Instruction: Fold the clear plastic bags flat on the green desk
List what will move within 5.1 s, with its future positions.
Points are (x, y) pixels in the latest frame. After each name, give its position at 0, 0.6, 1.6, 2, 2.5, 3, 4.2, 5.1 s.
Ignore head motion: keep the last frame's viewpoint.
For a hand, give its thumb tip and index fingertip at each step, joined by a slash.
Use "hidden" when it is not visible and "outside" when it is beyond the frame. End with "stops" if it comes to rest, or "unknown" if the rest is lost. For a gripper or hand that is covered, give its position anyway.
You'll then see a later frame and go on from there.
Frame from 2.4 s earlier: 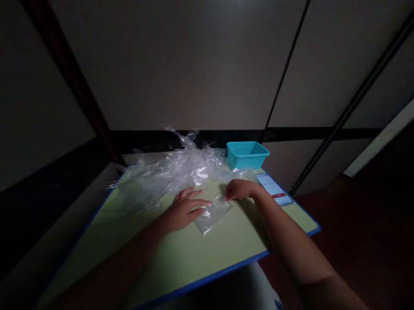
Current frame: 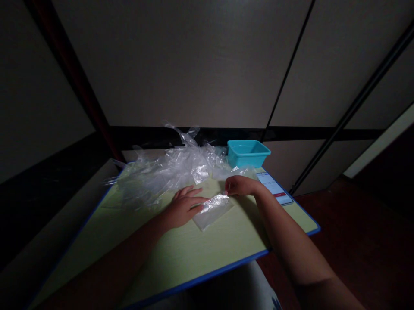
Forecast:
left hand: (202, 206)/(209, 201) (203, 206)/(209, 202) (204, 214)/(209, 202) (204, 214)/(209, 202) (205, 214)/(209, 202) (205, 217)/(210, 201) (204, 210)/(212, 202) (205, 213)/(212, 202)
right hand: (226, 195)/(227, 193) (225, 202)/(228, 201) (224, 198)/(220, 190) (225, 201)/(220, 194) (228, 202)/(222, 197) (229, 202)/(223, 198) (230, 204)/(227, 200) (236, 206)/(239, 205)

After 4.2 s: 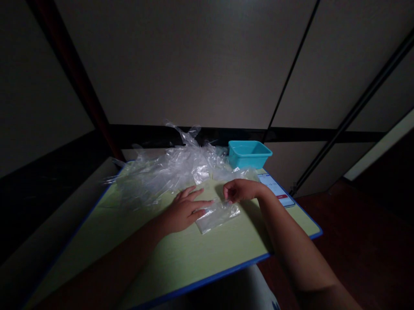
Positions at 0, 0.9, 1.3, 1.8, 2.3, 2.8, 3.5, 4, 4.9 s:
right hand: (231, 206)/(227, 201) (237, 208)/(240, 206) (235, 203)/(236, 201) (236, 197)/(233, 198) (231, 207)/(234, 204) (227, 200)/(226, 199) (223, 199)/(223, 198) (221, 198)/(221, 197) (218, 197)/(219, 195)

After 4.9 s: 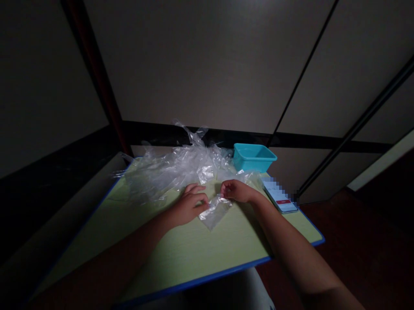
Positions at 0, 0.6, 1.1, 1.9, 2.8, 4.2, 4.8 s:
left hand: (209, 206)/(207, 207) (206, 205)/(202, 210) (204, 211)/(204, 206) (212, 229)/(223, 213) (210, 230)/(222, 217) (209, 230)/(222, 219) (211, 237)/(221, 219)
right hand: (222, 198)/(223, 196) (219, 197)/(222, 196) (220, 200)/(221, 198) (221, 199)/(221, 199) (219, 186)/(219, 196) (233, 207)/(231, 211) (229, 171)/(219, 180)

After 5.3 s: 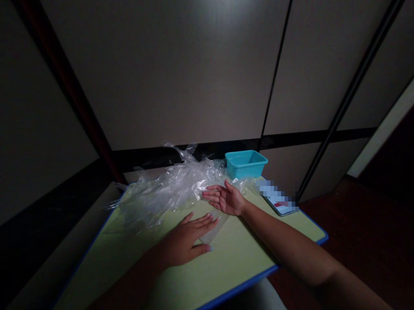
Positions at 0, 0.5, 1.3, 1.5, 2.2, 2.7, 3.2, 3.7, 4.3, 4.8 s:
folded clear plastic bag: (212, 226) (212, 226) (209, 229) (211, 228) (206, 229) (208, 226) (209, 227) (208, 226) (211, 224) (204, 222)
left hand: (210, 249)/(219, 221) (211, 239)/(219, 218) (212, 237)/(214, 207) (217, 267)/(224, 229) (221, 271)/(228, 230) (224, 274)/(225, 223) (220, 266)/(222, 215) (219, 268)/(222, 220) (215, 268)/(221, 229) (208, 255)/(211, 217)
right hand: (224, 180)/(210, 188) (223, 181)/(207, 190) (223, 181)/(206, 193) (221, 181)/(205, 193) (216, 184)/(204, 194) (215, 185)/(203, 196) (215, 185)/(202, 196) (214, 186)/(202, 198) (215, 186)/(201, 198) (208, 207)/(201, 199)

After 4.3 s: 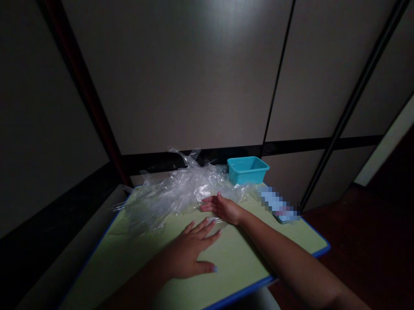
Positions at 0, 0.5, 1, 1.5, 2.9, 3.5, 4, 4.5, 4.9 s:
folded clear plastic bag: (212, 228) (205, 226) (199, 224) stops
left hand: (215, 272)/(221, 233) (208, 260)/(212, 221) (199, 232)/(198, 213) (199, 233)/(195, 212) unknown
right hand: (217, 190)/(203, 202) (209, 211)/(203, 203) (202, 222)/(198, 203) (205, 222)/(201, 207) (210, 221)/(209, 202) (217, 196)/(220, 176) (203, 228)/(199, 207) (209, 215)/(208, 197) (209, 208)/(208, 188)

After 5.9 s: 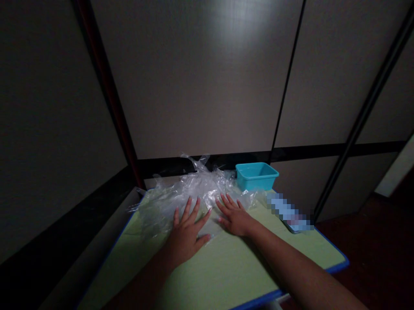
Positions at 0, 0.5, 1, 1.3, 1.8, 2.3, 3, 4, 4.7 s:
left hand: (206, 234)/(211, 212) (205, 239)/(205, 219) (209, 235)/(209, 204) (208, 236)/(211, 210) (206, 241)/(210, 219) (200, 217)/(196, 194) (206, 241)/(206, 217) (206, 231)/(206, 203) (206, 237)/(208, 217)
right hand: (218, 220)/(216, 200) (219, 222)/(219, 205) (226, 202)/(225, 186) (224, 206)/(224, 188) (219, 225)/(219, 206) (229, 198)/(231, 182) (219, 226)/(218, 208) (220, 213)/(221, 194) (220, 226)/(220, 206)

